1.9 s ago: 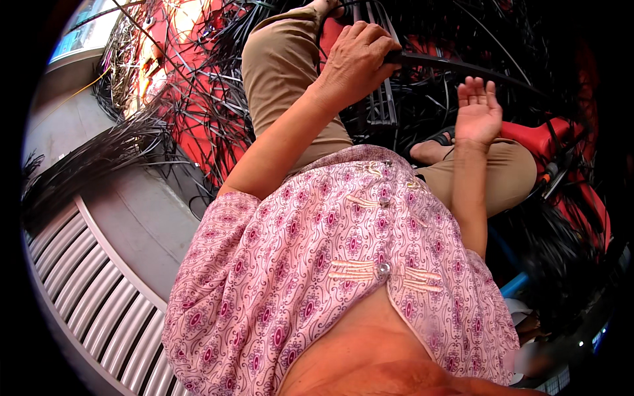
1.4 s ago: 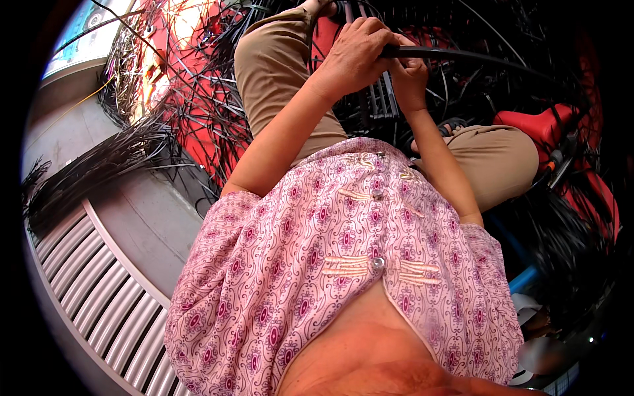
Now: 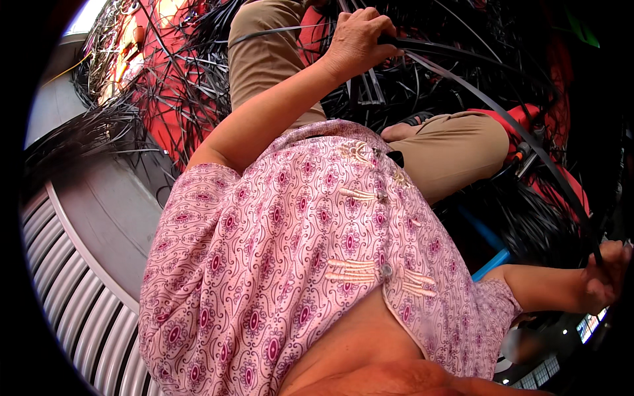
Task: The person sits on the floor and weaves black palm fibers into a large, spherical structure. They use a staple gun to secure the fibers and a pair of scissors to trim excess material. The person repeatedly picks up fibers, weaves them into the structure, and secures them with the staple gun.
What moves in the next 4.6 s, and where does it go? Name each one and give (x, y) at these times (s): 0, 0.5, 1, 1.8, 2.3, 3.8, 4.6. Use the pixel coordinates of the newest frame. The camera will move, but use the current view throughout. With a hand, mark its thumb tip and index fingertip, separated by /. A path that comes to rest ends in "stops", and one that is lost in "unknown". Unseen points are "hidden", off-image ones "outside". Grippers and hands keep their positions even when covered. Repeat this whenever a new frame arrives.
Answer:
long flat black weaving strip: (495, 107) (447, 62) (402, 32) (400, 38) (397, 33) (396, 59) (419, 67)
left hand: (397, 50)/(390, 35) (399, 54)/(395, 41) (399, 48)/(390, 46) (398, 43)/(388, 43) (400, 35)/(385, 29) (389, 54)/(403, 39) (398, 58)/(399, 39)

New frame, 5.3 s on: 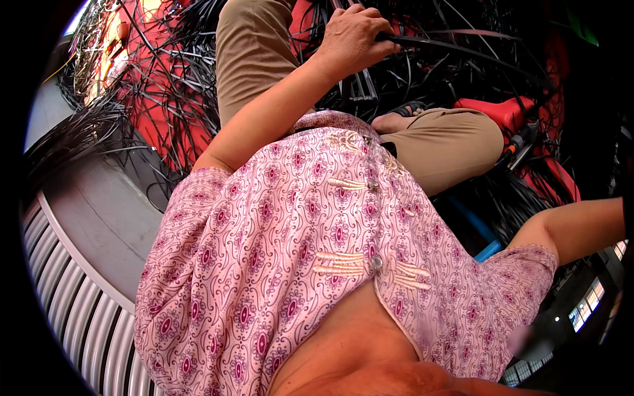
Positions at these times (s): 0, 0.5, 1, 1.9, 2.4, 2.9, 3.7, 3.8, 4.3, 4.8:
black partly woven metal frame: (434, 45) (426, 62) (421, 63) (439, 53) (439, 53) (440, 56) (448, 13) (449, 3) (424, 7) (467, 16)
long flat black weaving strip: (402, 50) (394, 44) (395, 38) (396, 65) (402, 66) (443, 77) (476, 111) (474, 94) (488, 114) hidden
left hand: (397, 50)/(388, 32) (402, 61)/(391, 42) (400, 63)/(392, 42) (395, 57)/(394, 40) (395, 58)/(398, 41) (390, 62)/(394, 46) (373, 3)/outside outside outside outside

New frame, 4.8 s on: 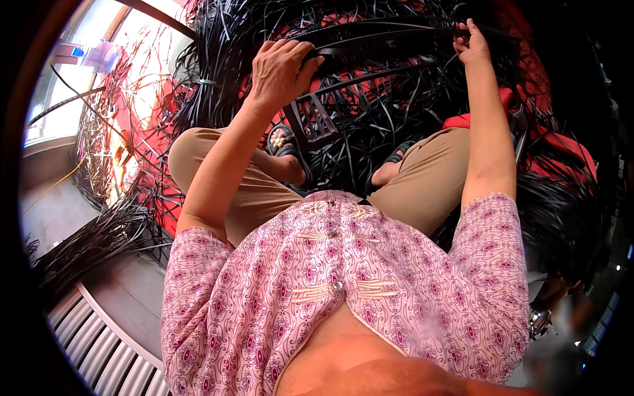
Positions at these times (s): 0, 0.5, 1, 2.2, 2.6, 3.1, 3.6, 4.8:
black partly woven metal frame: (376, 49) (336, 50) (318, 66) (300, 114) (309, 111) (366, 92) (376, 95) (328, 107)
long flat black weaving strip: hidden hidden hidden (356, 146) (367, 156) (413, 159) (402, 177) (392, 152)
left hand: (319, 56)/(309, 46) outside (252, 74)/(250, 60) (256, 132)/(247, 97) (252, 131)/(245, 100) (258, 127)/(255, 102) (252, 124)/(251, 101) (263, 128)/(257, 103)
right hand: (469, 15)/(460, 22) (443, 5)/(437, 6) (432, 58)/(429, 62) (540, 205)/(533, 180) (519, 262)/(513, 263) (486, 216)/(484, 215) (490, 217)/(488, 219) (429, 10)/(420, 8)

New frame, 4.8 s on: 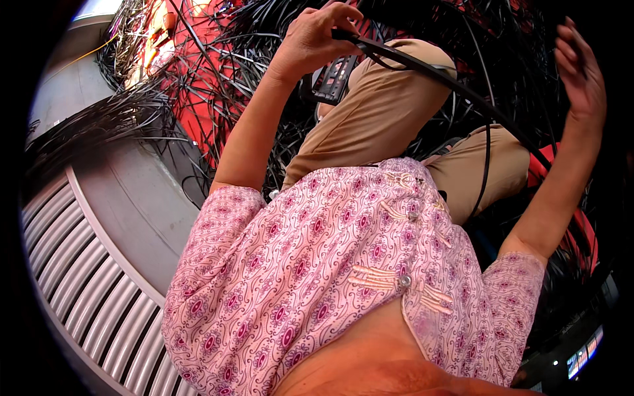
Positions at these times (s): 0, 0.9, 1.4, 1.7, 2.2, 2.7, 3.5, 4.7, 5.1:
black partly woven metal frame: (446, 69) (403, 53) (407, 54) (407, 54) (405, 52) (403, 54) (470, 77) (426, 64) (408, 57)
long flat black weaving strip: (487, 158) (371, 33) (371, 32) (370, 33) (371, 33) (369, 37) (482, 168) (484, 132) (370, 72)
pneumatic staple gun: (556, 199) (556, 199) (556, 199) (556, 199) (556, 199) (556, 199) (556, 199) (584, 173) (476, 36)
left hand: (356, 49)/(364, 18) (353, 54)/(352, 32) (354, 54)/(362, 38) (354, 53)/(363, 40) (356, 53)/(363, 42) (354, 55)/(362, 42) (345, 44)/(350, 35) (348, 53)/(359, 43) (351, 54)/(361, 47)
right hand: (582, 57)/(576, 49) (377, 21)/(381, 17) (375, 23)/(376, 19) (373, 22)/(375, 20) (377, 18)/(373, 17) (375, 25)/(373, 23) (578, 206)/(582, 211) (608, 200)/(603, 180) (500, 56)/(489, 28)

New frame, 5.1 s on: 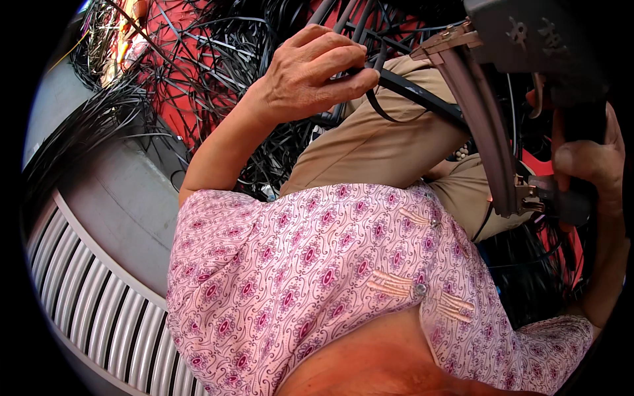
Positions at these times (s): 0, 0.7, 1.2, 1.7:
black partly woven metal frame: (431, 97) (412, 88) (409, 88) (447, 92)
long flat black weaving strip: (381, 111) (383, 116) (381, 115) (397, 108)
pneumatic staple gun: (520, 89) (477, 63) (474, 63) (532, 82)
left hand: (358, 81)/(374, 78) (354, 73)/(371, 76) (356, 74)/(371, 76) (381, 77)/(403, 66)
right hand: (551, 159)/(540, 90) (525, 107)/(510, 54) (515, 103)/(501, 46) (567, 149)/(556, 104)

